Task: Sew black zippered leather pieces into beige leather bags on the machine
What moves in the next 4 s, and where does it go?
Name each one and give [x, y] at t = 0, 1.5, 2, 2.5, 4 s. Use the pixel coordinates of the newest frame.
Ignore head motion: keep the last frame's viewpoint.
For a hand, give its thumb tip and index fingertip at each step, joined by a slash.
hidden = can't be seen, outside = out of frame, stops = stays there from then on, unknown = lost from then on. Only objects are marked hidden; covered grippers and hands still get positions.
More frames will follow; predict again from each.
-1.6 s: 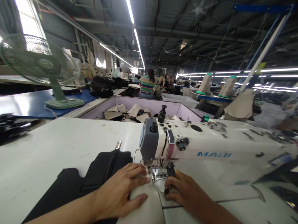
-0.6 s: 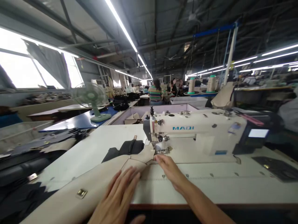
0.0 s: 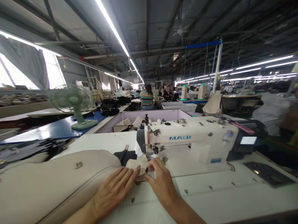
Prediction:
beige leather bag panel with metal clasp: [74, 180] [95, 184] [101, 172] [100, 170] [129, 164]
right hand: [146, 176]/[145, 169] [150, 178]/[145, 172] [149, 174]/[146, 173] [151, 171]/[147, 168] [154, 176]/[153, 184]

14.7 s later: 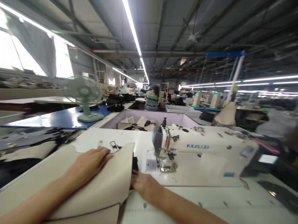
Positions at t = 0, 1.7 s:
beige leather bag panel with metal clasp: [86, 187] [119, 168]
right hand: [131, 187]/[126, 189] [152, 194]/[148, 196]

